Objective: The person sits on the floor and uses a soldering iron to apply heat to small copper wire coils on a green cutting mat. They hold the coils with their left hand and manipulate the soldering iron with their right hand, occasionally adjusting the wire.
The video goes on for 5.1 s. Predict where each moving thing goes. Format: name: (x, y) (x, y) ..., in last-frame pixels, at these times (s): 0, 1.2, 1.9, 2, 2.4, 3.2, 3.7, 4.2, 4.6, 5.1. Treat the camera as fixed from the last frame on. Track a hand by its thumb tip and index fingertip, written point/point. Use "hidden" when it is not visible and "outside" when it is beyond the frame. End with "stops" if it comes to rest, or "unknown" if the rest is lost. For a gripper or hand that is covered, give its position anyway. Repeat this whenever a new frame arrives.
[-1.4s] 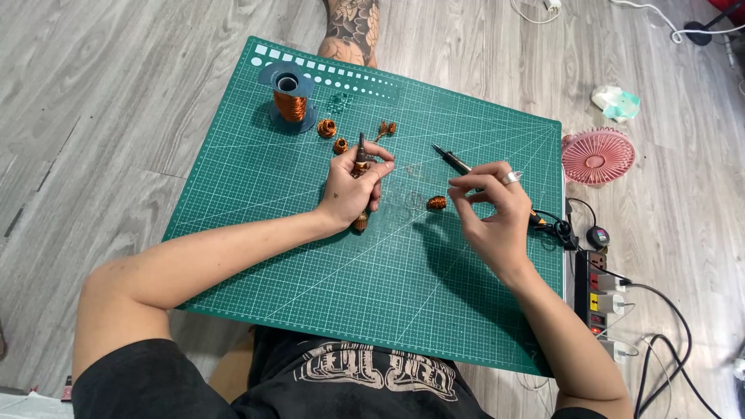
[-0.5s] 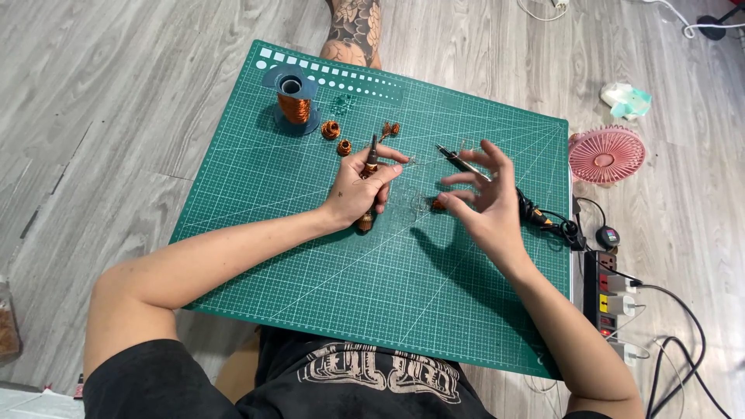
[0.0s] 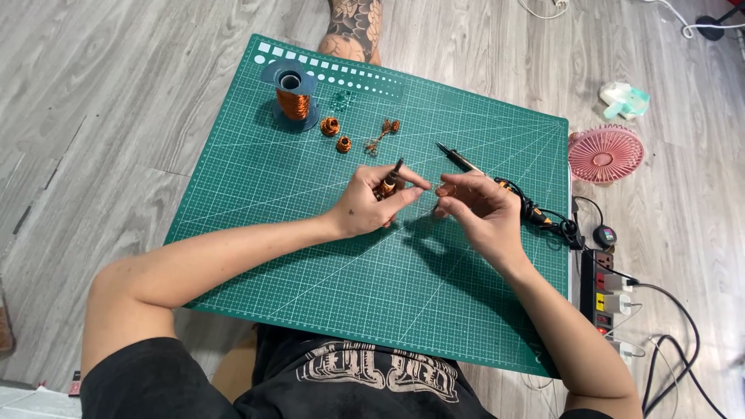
brown and copper pen-shaped tool: (387, 189) (387, 193) (389, 202) (390, 204) (387, 200) (374, 183) (377, 186) (370, 182) stops
left hand: (417, 191)/(426, 186) (417, 192)/(426, 194) (418, 202)/(430, 203) (418, 204)/(432, 204) (416, 199)/(433, 189) (405, 175)/(419, 157) (414, 185)/(410, 188) (402, 171)/(400, 177) stops
right hand: (438, 200)/(442, 177) (476, 183)/(485, 158) (448, 200)/(467, 164) (445, 199)/(464, 161) (458, 195)/(465, 171) (462, 217)/(452, 224) (490, 205)/(480, 206) (467, 187)/(457, 192) (473, 199)/(444, 165) (474, 188)/(464, 210)

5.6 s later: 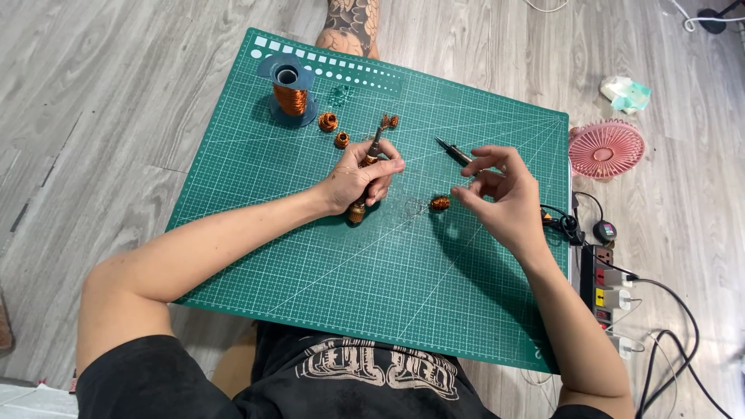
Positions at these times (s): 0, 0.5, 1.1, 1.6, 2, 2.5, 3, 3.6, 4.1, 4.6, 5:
brown and copper pen-shaped tool: (367, 177) (360, 170) (361, 169) (361, 169) (358, 169) (363, 169) (381, 185) (360, 184) stops
left hand: (399, 161)/(400, 166) (389, 146)/(389, 152) (389, 143)/(386, 151) (399, 157)/(391, 147) (389, 145)/(381, 155) (378, 146)/(385, 135) (394, 183)/(407, 154) (417, 198)/(424, 196) (416, 191)/(389, 204) (409, 189)/(376, 197) (409, 187)/(377, 193)
right hand: (454, 192)/(476, 154) (481, 171)/(474, 160) (517, 182)/(511, 189) (481, 181)/(477, 192) (512, 159)/(513, 150) (531, 164)/(529, 156) (508, 177)/(495, 158) (435, 205)/(438, 165) (435, 202)/(422, 199) (445, 199)/(428, 199) (447, 202)/(429, 209)

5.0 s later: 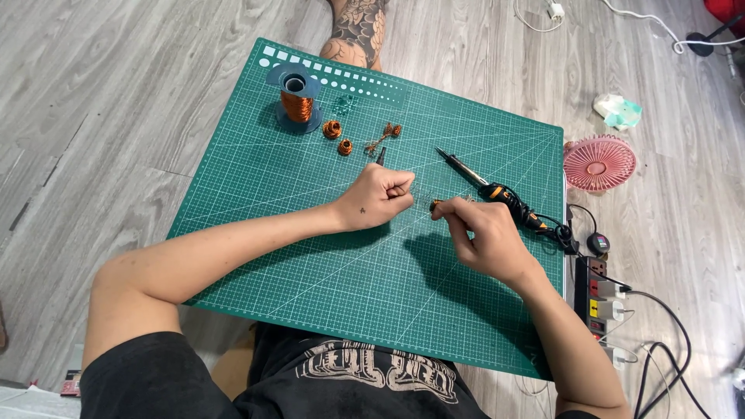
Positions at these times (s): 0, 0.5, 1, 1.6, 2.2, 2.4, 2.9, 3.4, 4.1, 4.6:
left hand: (414, 193)/(383, 198) (412, 192)/(383, 199) (403, 174)/(390, 187) (394, 198)/(413, 181) (402, 202)/(423, 180) (416, 218)/(434, 184) (424, 227)/(431, 204) (425, 216)/(419, 211) (417, 213)/(414, 212) (412, 215)/(416, 216)
right hand: (451, 208)/(434, 214) (466, 196)/(447, 198) (472, 193)/(463, 187) (500, 203)/(510, 189) (504, 206)/(501, 206) (477, 225)/(473, 217) (434, 233)/(420, 220) (459, 218)/(453, 216) (535, 179)/(512, 174) (549, 185)/(554, 172)

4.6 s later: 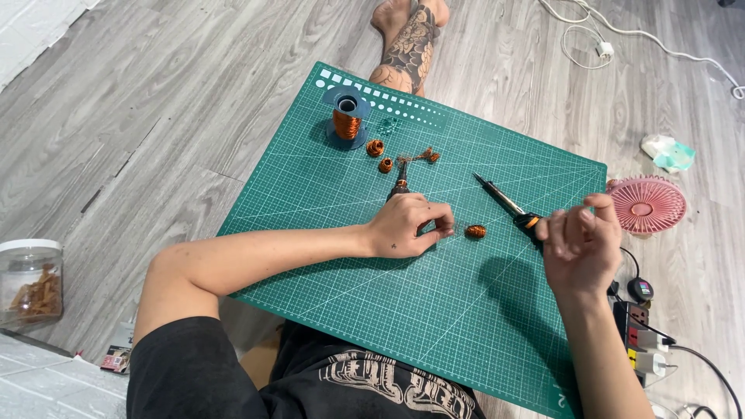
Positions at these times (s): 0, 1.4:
left hand: (445, 231)/(449, 233) (441, 242)/(440, 246)
right hand: (585, 213)/(591, 200) (730, 369)/outside

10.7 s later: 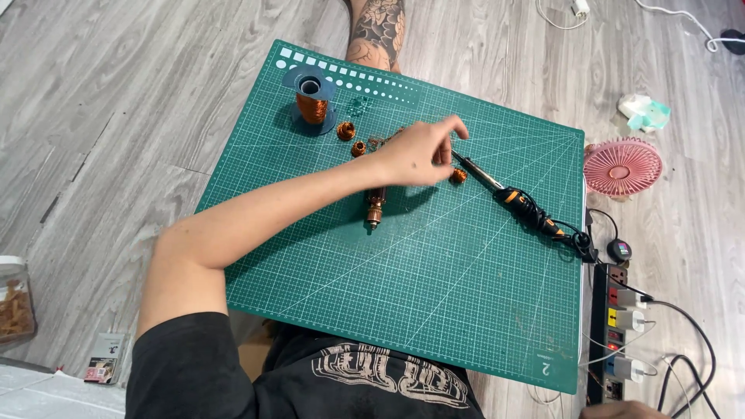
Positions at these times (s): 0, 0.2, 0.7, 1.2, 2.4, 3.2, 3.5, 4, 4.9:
brown and copper pen-shaped tool: (376, 192) (376, 192) (376, 192) (376, 192) (376, 192) (385, 186) (385, 182) (394, 197) (385, 189)
small copper coil with loose wire: (458, 176) (462, 177) (461, 173) hidden (514, 154) stops
left hand: (448, 166)/(463, 138) (464, 188)/(466, 155) (459, 176)/(456, 176) (506, 148)/(507, 149) (467, 146)/(473, 142) (380, 206)/(387, 168) (382, 200)/(392, 167) (391, 211)/(408, 186) (397, 198)/(399, 179)
right hand: (720, 393)/(729, 398) (632, 414)/outside outside/(554, 415) (424, 309)/(442, 316) (446, 260)/(439, 268) (508, 217)/(508, 212) (449, 251)/(455, 247) (420, 192)/(427, 159) (417, 197)/(412, 189)

